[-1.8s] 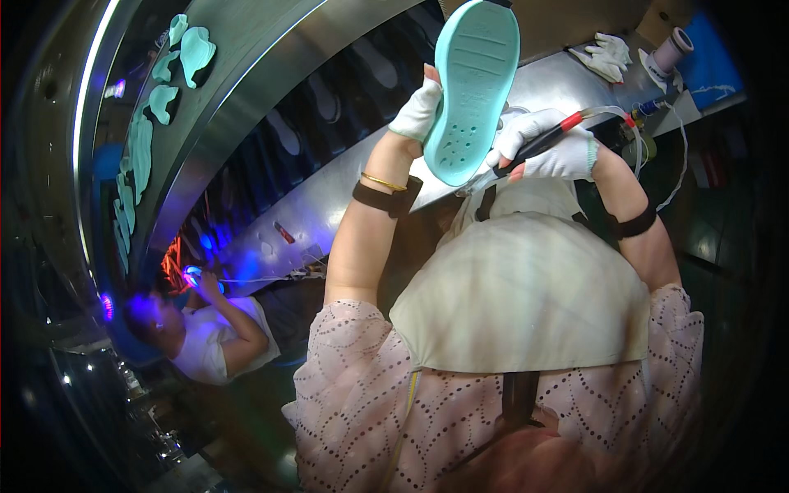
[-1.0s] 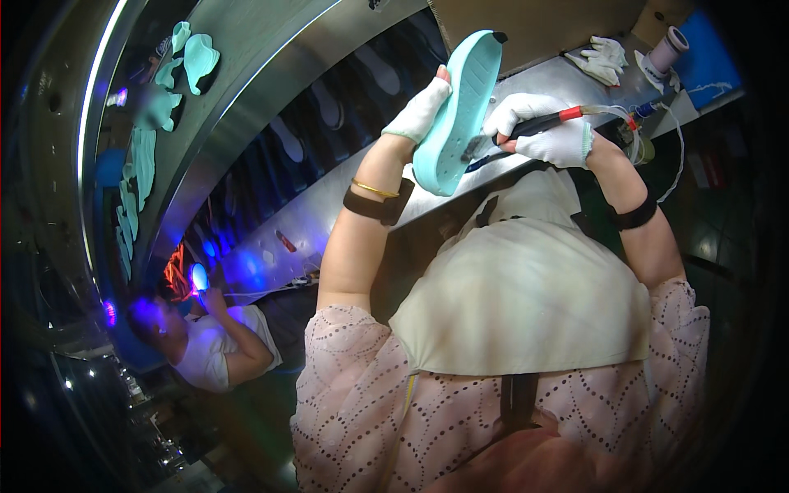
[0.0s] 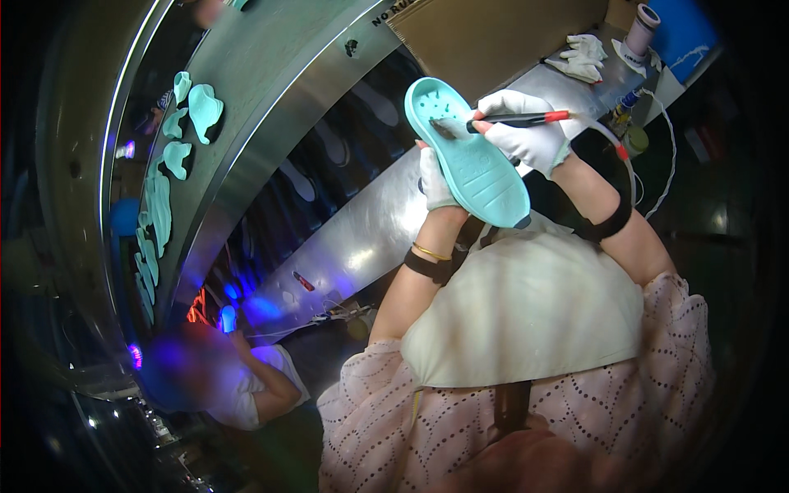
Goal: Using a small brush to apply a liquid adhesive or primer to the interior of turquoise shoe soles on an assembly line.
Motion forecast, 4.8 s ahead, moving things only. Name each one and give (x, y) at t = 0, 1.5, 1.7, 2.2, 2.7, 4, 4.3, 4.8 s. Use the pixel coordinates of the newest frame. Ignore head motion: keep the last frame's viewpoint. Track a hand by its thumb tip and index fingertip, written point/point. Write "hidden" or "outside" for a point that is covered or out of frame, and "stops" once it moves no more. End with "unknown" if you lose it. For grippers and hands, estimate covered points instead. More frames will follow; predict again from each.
turquoise shoe sole: (469, 155) (437, 111) (440, 115) (433, 107) (428, 112) (429, 136) (425, 138) (426, 157)
black and red glue brush with hose: (505, 121) (504, 178) (505, 164) (494, 170) (489, 175) (485, 162) (481, 143) (492, 69)
left hand: (415, 139)/(456, 122) (392, 128)/(448, 98) (391, 123)/(449, 98) (383, 117)/(444, 97) (378, 117)/(441, 98) (391, 132)/(442, 118) (388, 146)/(432, 124) (387, 161)/(441, 141)
right hand: (478, 131)/(476, 121) (483, 187)/(486, 179) (483, 178)/(484, 171) (473, 176)/(475, 174) (469, 180)/(469, 176) (466, 173)/(467, 168) (462, 142)/(461, 138) (472, 74)/(473, 70)

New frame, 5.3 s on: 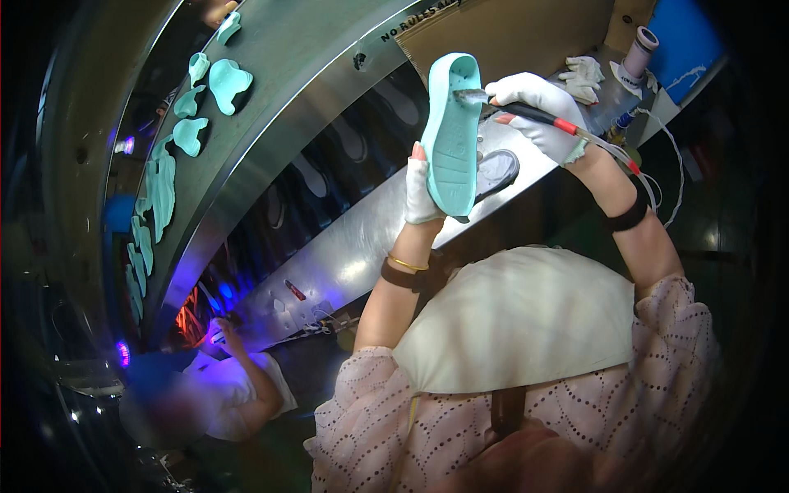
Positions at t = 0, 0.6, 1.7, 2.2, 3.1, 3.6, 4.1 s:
turquoise shoe sole: (452, 136) (438, 123) (305, 4) (305, 4) (305, 4) hidden hidden
turquoise shoe sole: (228, 84) (228, 84) (224, 82) (219, 128) (471, 194) (451, 193) (459, 197)
black and red glue brush with hose: (515, 108) (497, 154) (531, 113) (542, 112) (494, 110) (469, 174) (510, 185)
left hand: (414, 143)/(456, 132) (392, 138)/(439, 121) (239, 111)/(223, 94) (181, 169)/(186, 172) (396, 153)/(454, 128) (384, 157)/(439, 134) (398, 174)/(466, 154)
right hand: (508, 118)/(505, 105) (486, 126)/(484, 145) (516, 123)/(512, 110) (516, 124)/(512, 103) (479, 115)/(475, 99) (464, 170)/(454, 156) (499, 190)/(494, 184)

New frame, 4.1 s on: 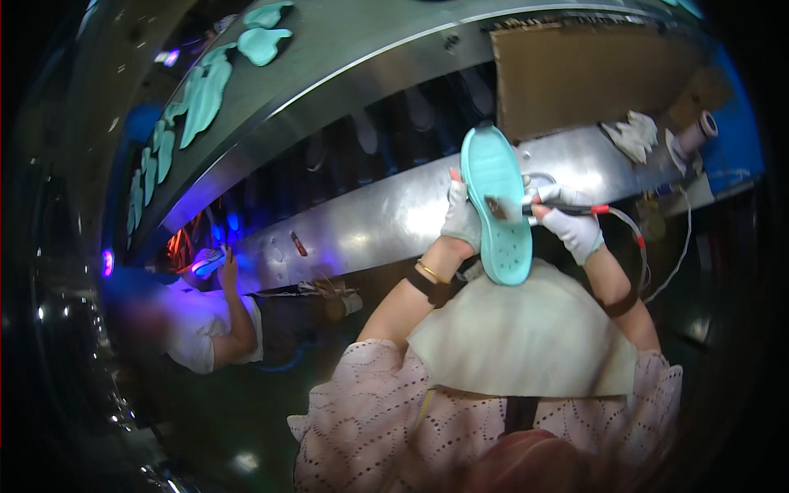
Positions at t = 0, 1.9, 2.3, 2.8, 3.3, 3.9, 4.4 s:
turquoise shoe sole: (498, 205) (504, 180) (502, 169) (512, 194) (521, 187) (497, 177) (526, 167)
black and red glue brush with hose: (545, 210) (546, 218) (561, 205) (577, 168) (560, 188) (548, 219) (560, 227)
left hand: (451, 166)/(515, 168) (499, 135)/(518, 150) (487, 128)/(505, 143) (483, 162)/(520, 160) (481, 153)/(515, 150) (450, 144)/(496, 132) (471, 156)/(532, 147)
right hand: (534, 211)/(532, 204) (529, 232)/(534, 226) (546, 216)/(550, 210) (565, 164)/(566, 158) (545, 188)/(547, 179) (530, 226)/(531, 217) (541, 221)/(543, 213)

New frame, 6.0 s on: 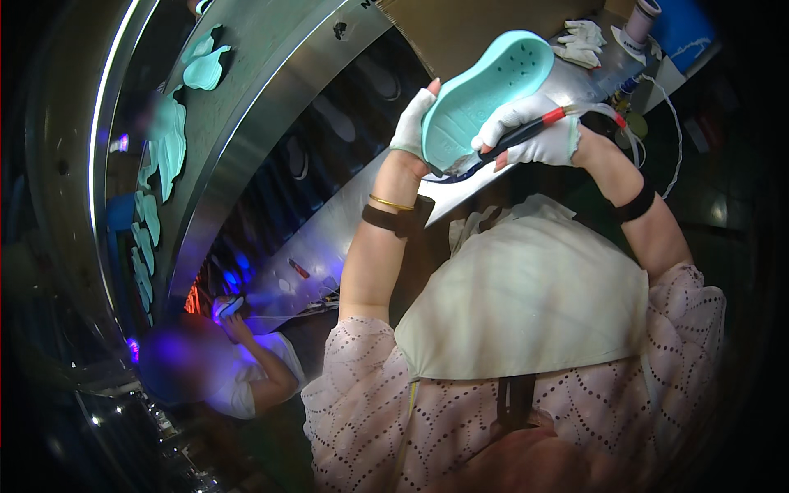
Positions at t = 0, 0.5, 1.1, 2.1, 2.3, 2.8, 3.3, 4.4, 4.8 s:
turquoise shoe sole: (481, 99) (468, 111) (455, 88) (454, 103) (447, 97) (444, 84) outside outside outside
turquoise shoe sole: (205, 69) (205, 69) (205, 69) (205, 69) (205, 69) (205, 69) (205, 69) (362, 229) (448, 181)
black and red glue brush with hose: (508, 141) (518, 111) (509, 146) (529, 78) (531, 110) (511, 122) (531, 37) (517, 90) (486, 94)
left hand: (428, 82)/(453, 79) (429, 89)/(455, 88) (419, 103)/(456, 81) (409, 111)/(466, 95) (405, 114)/(447, 94) (399, 102)/(442, 84) (278, 20)/outside (253, 176)/(282, 183) (380, 129)/(446, 105)
right hand: (501, 166)/(494, 147) (510, 133)/(501, 118) (486, 144)/(486, 139) (512, 89)/(511, 75) (518, 116)/(517, 105) (499, 89)/(497, 113) (532, 43)/(512, 26) (509, 92)/(498, 77) (472, 99)/(471, 82)

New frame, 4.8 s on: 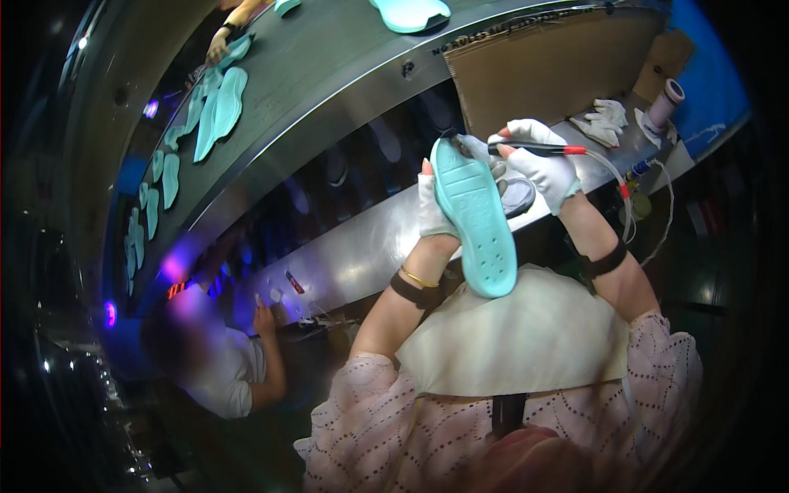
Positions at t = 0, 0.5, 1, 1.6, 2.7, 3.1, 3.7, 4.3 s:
turquoise shoe sole: (473, 216) (476, 206) (484, 207) (491, 146) (481, 153) (473, 173) (421, 156) (479, 194)
black and red glue brush with hose: (520, 148) (515, 191) (545, 205) (556, 194) (524, 198) (519, 205) (555, 161) (518, 164)
left hand: (425, 158)/(484, 150) (428, 154)/(470, 145) (442, 156)/(493, 157) (447, 143)/(509, 134) (440, 123)/(490, 139) (461, 132)/(485, 152) (361, 138)/(420, 119) (438, 167)/(486, 163)
right hand: (508, 150)/(510, 135) (496, 192)/(495, 180) (517, 214)/(513, 203) (535, 193)/(537, 185) (508, 218)/(508, 208) (506, 219)/(508, 212) (543, 172)/(544, 160) (496, 166)/(497, 156)

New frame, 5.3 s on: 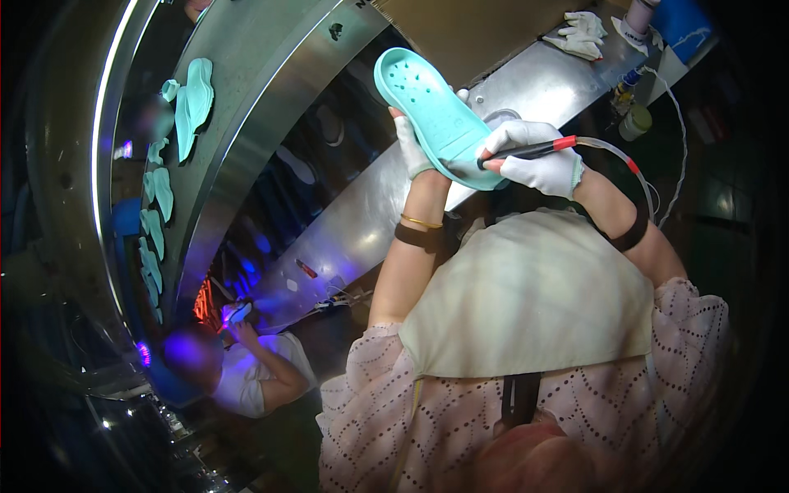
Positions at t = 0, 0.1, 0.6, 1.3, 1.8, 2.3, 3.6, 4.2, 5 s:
turquoise shoe sole: (440, 121) (441, 120) (446, 84) (421, 85) (466, 111) (449, 106) (435, 109) (414, 105) (395, 102)
black and red glue brush with hose: (512, 153) (516, 143) (523, 141) (508, 154) (483, 148) (495, 112) (488, 46) (485, 109) (459, 112)
left hand: (387, 109)/(433, 83) (387, 108)/(439, 82) (396, 106)/(459, 73) (369, 94)/(434, 68) (408, 92)/(440, 94) (399, 91)/(440, 87) (393, 120)/(448, 102) (373, 119)/(420, 101) (356, 120)/(409, 93)
right hand: (497, 159)/(492, 152) (498, 153)/(496, 148) (496, 151)/(498, 141) (487, 160)/(485, 159) (477, 175)/(463, 158) (487, 136)/(478, 123) (467, 49)/(465, 41) (479, 115)/(470, 103) (458, 122)/(447, 110)

